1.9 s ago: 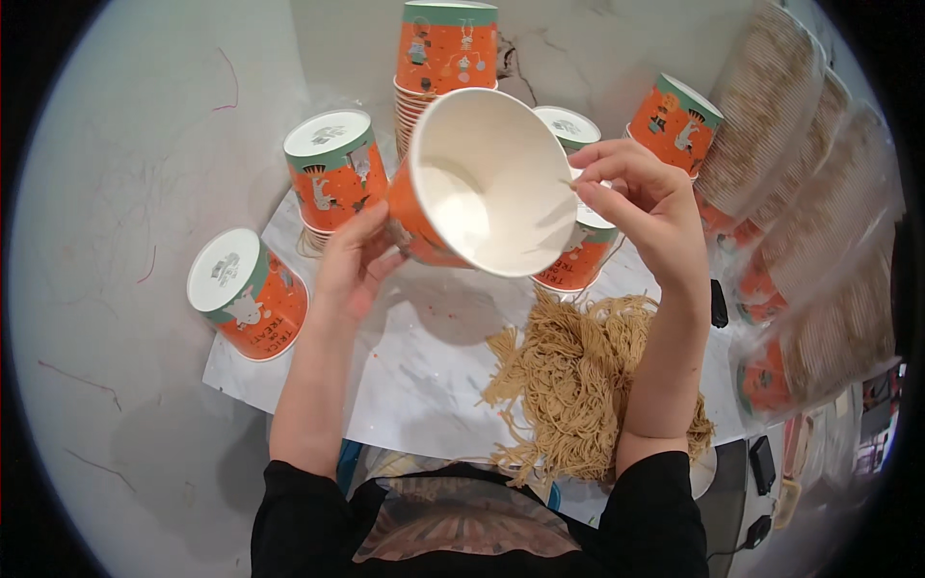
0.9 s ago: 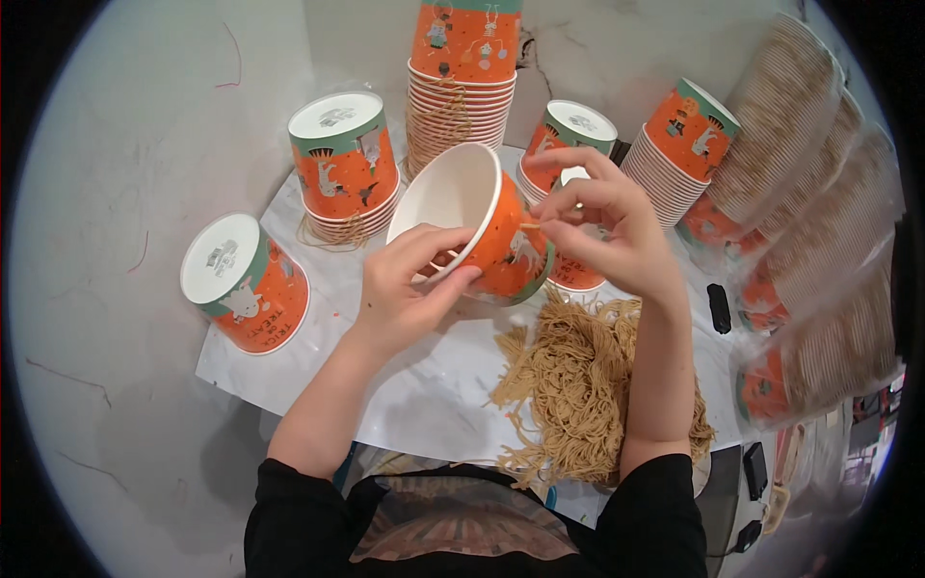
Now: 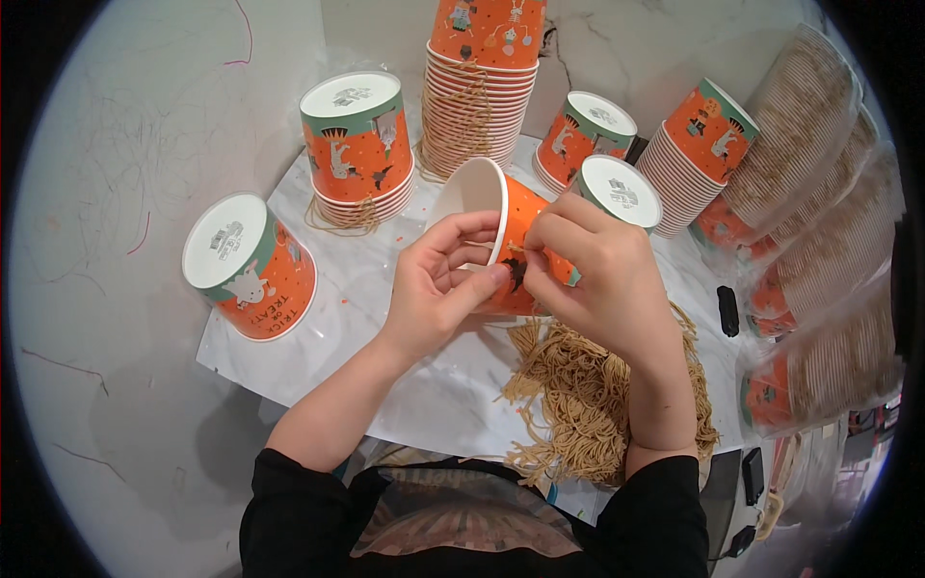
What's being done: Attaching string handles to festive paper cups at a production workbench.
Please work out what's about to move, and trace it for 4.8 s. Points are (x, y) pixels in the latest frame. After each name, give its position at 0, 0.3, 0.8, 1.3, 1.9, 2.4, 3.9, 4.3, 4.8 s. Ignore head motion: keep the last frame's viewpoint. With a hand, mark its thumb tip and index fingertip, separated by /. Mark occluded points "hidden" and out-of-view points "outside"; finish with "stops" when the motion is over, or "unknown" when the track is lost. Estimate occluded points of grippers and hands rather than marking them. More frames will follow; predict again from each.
orange and green paper cup: (503, 238) (502, 239) (504, 240) (493, 265) (510, 276) (499, 371) (508, 393) (503, 383) (501, 384)
tan piece of string: (522, 253) (521, 253) (523, 248) (513, 259) (546, 248) (509, 262) (461, 249) stops
left hand: (502, 271)/(500, 217) (501, 271)/(499, 217) (490, 255)/(503, 222) (501, 269)/(508, 248) (486, 269)/(484, 261) (499, 239)/(490, 235) (469, 274)/(491, 243) (458, 239)/(480, 227) (465, 253)/(487, 221)
right hand: (542, 259)/(549, 250) (540, 259)/(547, 251) (543, 258)/(548, 247) (525, 263)/(542, 256) (575, 251)/(575, 246) (526, 282)/(525, 252) (506, 281)/(504, 272) (515, 234)/(516, 235) (497, 249)/(498, 248)

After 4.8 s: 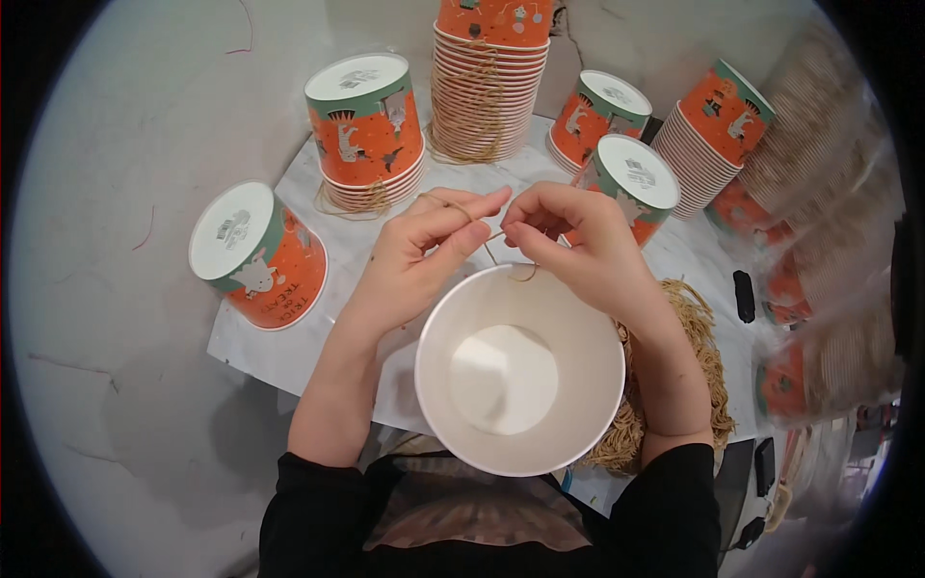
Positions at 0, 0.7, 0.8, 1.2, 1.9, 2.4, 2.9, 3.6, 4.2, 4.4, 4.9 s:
tan piece of string: (474, 225) (476, 229) (474, 227) (476, 235) (469, 218) (487, 238) (478, 248) (462, 224) (456, 226) (447, 222) (471, 233)
left hand: (479, 235)/(501, 201) (482, 246)/(494, 224) (478, 244)/(492, 223) (472, 249)/(492, 229) (480, 252)/(496, 233) (478, 241)/(480, 226) (482, 233)/(479, 241) (477, 231)/(475, 233) (477, 245)/(470, 232) (472, 242)/(460, 227) (471, 241)/(458, 225)
right hand: (512, 231)/(514, 229) (509, 237)/(505, 227) (514, 241)/(507, 227) (519, 246)/(516, 228) (526, 225)/(527, 213) (510, 254)/(511, 233) (481, 291)/(514, 256) (493, 264)/(499, 247) (507, 249)/(510, 231) (503, 253)/(504, 235) (502, 241)/(502, 229)

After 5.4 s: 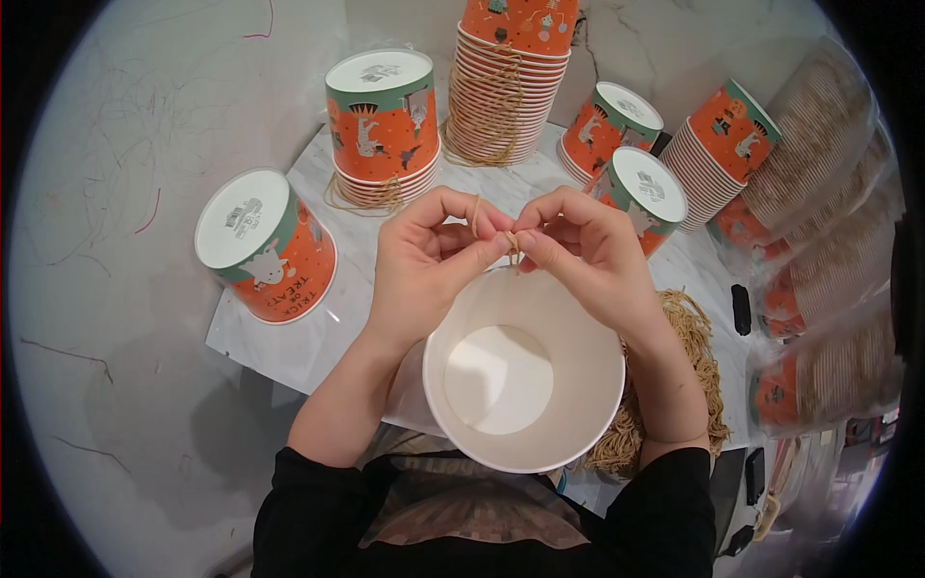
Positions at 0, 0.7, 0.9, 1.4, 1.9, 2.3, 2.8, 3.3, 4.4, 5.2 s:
left hand: (503, 241)/(487, 229) (499, 239)/(483, 229) (498, 238)/(482, 227) (492, 233)/(473, 200) (503, 252)/(493, 230) (502, 253)/(493, 236) (498, 235)/(488, 224) (496, 234)/(491, 235) (485, 227)/(485, 227) (483, 213)/(479, 225)
right hand: (524, 237)/(525, 233) (523, 249)/(525, 234) (520, 250)/(525, 237) (524, 237)/(516, 236) (526, 230)/(515, 234) (522, 238)/(514, 241) (521, 237)/(514, 236) (521, 241)/(513, 240) (519, 243)/(516, 243) (522, 257)/(523, 252)

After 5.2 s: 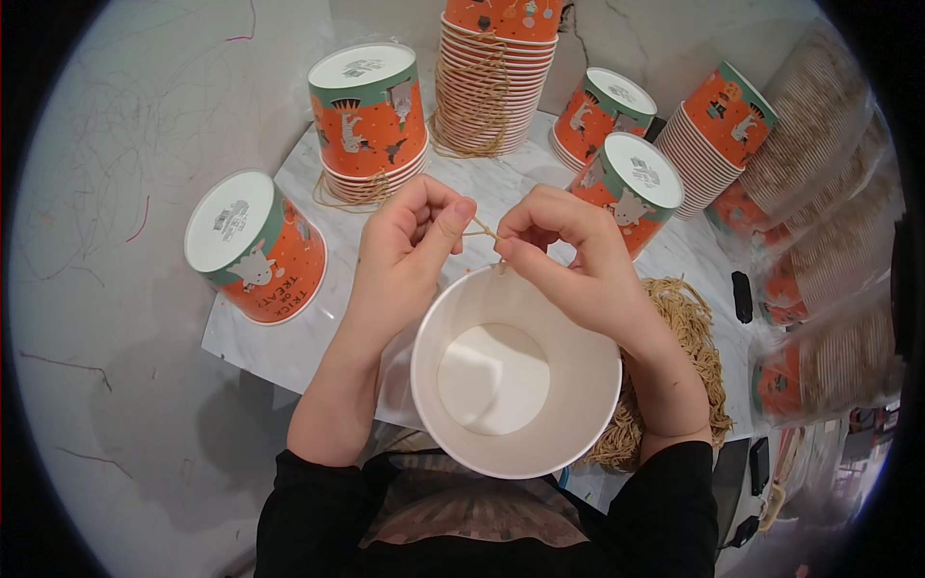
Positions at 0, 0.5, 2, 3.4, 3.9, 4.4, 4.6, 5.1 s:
orange and green paper cup: (513, 371) (514, 371) (518, 375) (498, 333) (533, 250) (559, 231) stops
tan piece of string: (484, 233) (480, 238) (483, 220) (454, 205) (466, 173) (495, 234) (522, 207) (543, 172)
left hand: (467, 204)/(464, 217) (470, 203)/(464, 215) (455, 193)/(437, 183) (398, 181)/(384, 184) (408, 173)/(405, 176) (469, 253)/(486, 244) (470, 233)/(486, 227) (494, 231)/(504, 234)
right hand: (509, 248)/(510, 244) (509, 268)/(507, 262) (509, 241)/(506, 248) (521, 219)/(517, 225) (565, 178)/(565, 183) (512, 243)/(493, 206) (571, 181)/(564, 177) (526, 237)/(505, 207)

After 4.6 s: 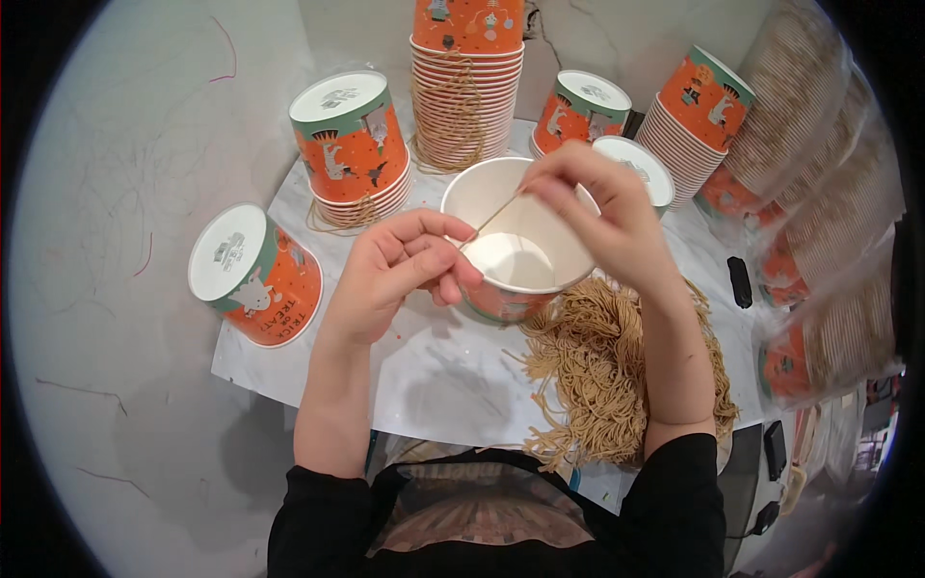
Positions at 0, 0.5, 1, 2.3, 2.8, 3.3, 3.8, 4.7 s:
orange and green paper cup: (519, 240) (519, 240) (519, 240) (489, 226) (479, 240) (478, 227) (519, 266) (509, 273)
tan piece of string: (493, 217) (510, 181) (520, 192) (491, 180) (464, 228) (467, 232) (515, 191) (490, 220)
left hand: (445, 247)/(461, 239) (470, 242)/(481, 244) (461, 237)/(469, 231) (463, 249)/(468, 225) (450, 235)/(457, 196) (459, 235)/(462, 202) (469, 251)/(477, 238) (460, 226)/(477, 233)
right hand: (538, 186)/(532, 183) (497, 245)/(473, 218) (515, 255)/(517, 241) (568, 218)/(567, 202) (508, 256)/(507, 240) (510, 259)/(507, 244) (588, 147)/(577, 149) (517, 244)/(520, 224)

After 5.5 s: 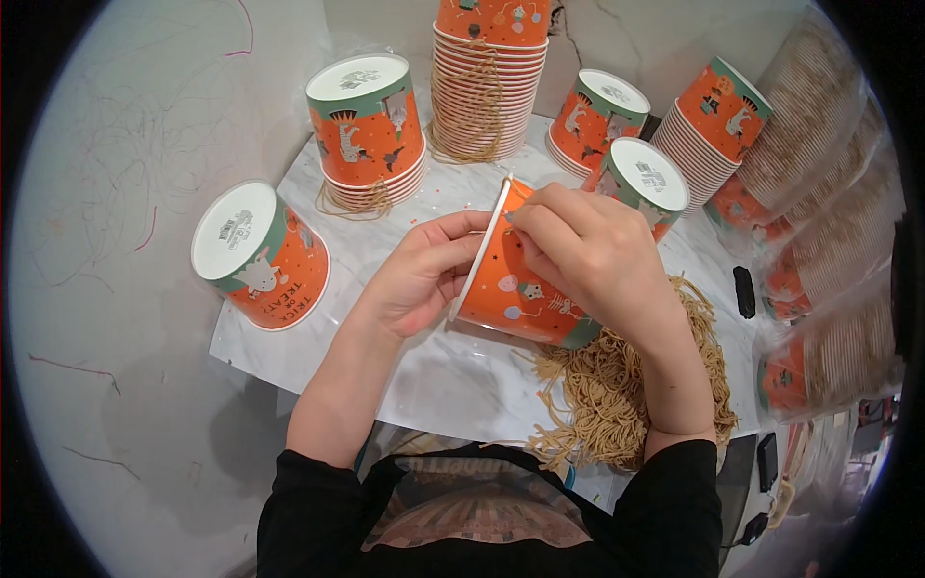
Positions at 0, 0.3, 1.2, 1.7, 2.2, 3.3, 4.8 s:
orange and green paper cup: (528, 270) (527, 272) (533, 269) (526, 304) (531, 295) (553, 328) (523, 340)
tan piece of string: (510, 217) (510, 218) (525, 224) (497, 242) (513, 310) (549, 312) (473, 333)
left hand: (483, 235)/(504, 220) (483, 237)/(504, 222) (470, 232)/(473, 229) (483, 237)/(487, 227) (495, 253)/(501, 234) (526, 190)/(528, 154) (497, 215)/(494, 196)
right hand: (537, 247)/(544, 229) (539, 250)/(544, 231) (568, 232)/(564, 211) (525, 263)/(528, 227) (534, 257)/(540, 242) (554, 223)/(547, 218) (527, 212)/(522, 207)

